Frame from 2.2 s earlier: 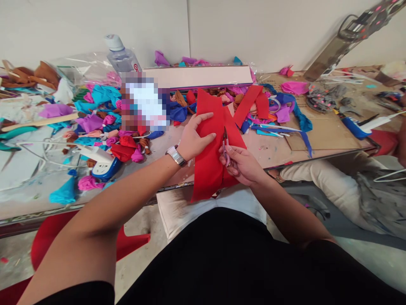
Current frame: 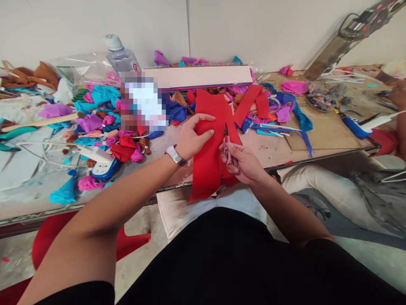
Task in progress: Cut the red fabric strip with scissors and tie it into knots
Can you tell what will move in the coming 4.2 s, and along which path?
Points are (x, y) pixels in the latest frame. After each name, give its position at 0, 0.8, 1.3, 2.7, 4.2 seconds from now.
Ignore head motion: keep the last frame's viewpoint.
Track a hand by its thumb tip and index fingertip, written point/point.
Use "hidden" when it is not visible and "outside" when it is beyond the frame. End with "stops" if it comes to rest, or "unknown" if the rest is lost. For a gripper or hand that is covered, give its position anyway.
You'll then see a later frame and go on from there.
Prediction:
pink-handled scissors: (228, 145) (228, 141) (227, 143) (230, 155) (228, 143)
left hand: (210, 131)/(213, 121) (211, 133)/(214, 123) (212, 127)/(212, 118) (209, 129)/(211, 109) (214, 132)/(215, 112)
right hand: (225, 141)/(222, 149) (226, 137)/(223, 147) (225, 141)/(222, 149) (231, 154)/(224, 162) (227, 142)/(221, 149)

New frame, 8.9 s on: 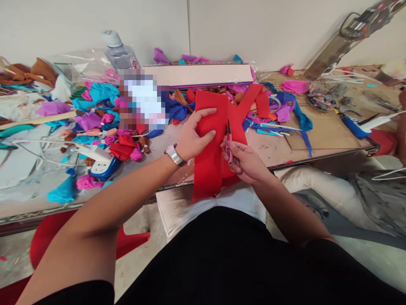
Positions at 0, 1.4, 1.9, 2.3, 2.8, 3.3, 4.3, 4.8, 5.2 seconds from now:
pink-handled scissors: (229, 141) (230, 141) (231, 140) (230, 140) (230, 142) (231, 140) (230, 134) (230, 135) (231, 129)
right hand: (228, 141)/(223, 148) (229, 141)/(224, 148) (230, 141)/(225, 148) (230, 142)/(224, 149) (230, 144)/(226, 151) (231, 141)/(225, 148) (229, 134)/(225, 143) (229, 134)/(225, 143) (230, 127)/(226, 138)

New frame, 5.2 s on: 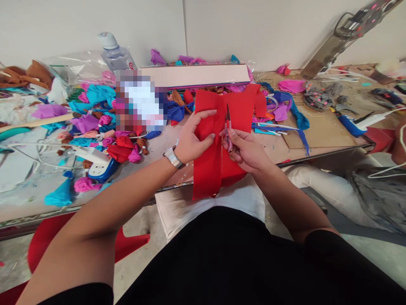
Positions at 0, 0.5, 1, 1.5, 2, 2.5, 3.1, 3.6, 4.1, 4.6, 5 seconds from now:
pink-handled scissors: (228, 129) (228, 129) (227, 129) (228, 123) (226, 125) (221, 126) (208, 117) (208, 117) (209, 117) stops
long red fabric strip: (208, 157) (208, 157) (208, 157) (208, 157) (208, 158) (208, 155) (201, 149) (201, 145) stops
left hand: (214, 135)/(215, 112) (212, 136)/(215, 113) (214, 136)/(216, 113) (214, 136)/(216, 114) (218, 136)/(218, 114) (214, 130)/(211, 110) (200, 121)/(196, 106) stops
right hand: (227, 128)/(224, 138) (226, 128)/(223, 138) (227, 128)/(223, 138) (226, 122)/(225, 134) (224, 122)/(220, 133) (216, 125)/(216, 131) (203, 122)/(205, 121) (203, 121)/(204, 124) (203, 120)/(204, 124) (203, 117)/(203, 122) (203, 116)/(204, 122)

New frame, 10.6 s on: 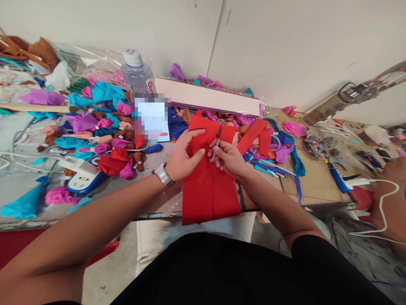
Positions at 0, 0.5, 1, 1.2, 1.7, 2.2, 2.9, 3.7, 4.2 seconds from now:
pink-handled scissors: (216, 144) (217, 142) (214, 147) (219, 148) (254, 134) (255, 93) (251, 128) (244, 189) (296, 167)
long red fabric strip: (198, 178) (198, 176) (196, 174) (197, 172) (214, 169) (238, 83) (234, 98) stops
long red fabric strip: (224, 182) (224, 182) (224, 182) (224, 182) (224, 182) (224, 182) (210, 165) (210, 229) (235, 202)
left hand: (205, 149)/(205, 133) (204, 150)/(204, 134) (201, 146)/(201, 131) (201, 145)/(199, 127) (204, 150)/(207, 136) (227, 189)/(231, 168) (199, 188)/(200, 175) (196, 250)/(210, 217) (138, 262)/(135, 267)
right hand: (213, 146)/(211, 148) (215, 144)/(211, 147) (214, 147)/(208, 150) (215, 148)/(210, 151) (246, 119)/(244, 129) (276, 72)/(256, 85) unknown

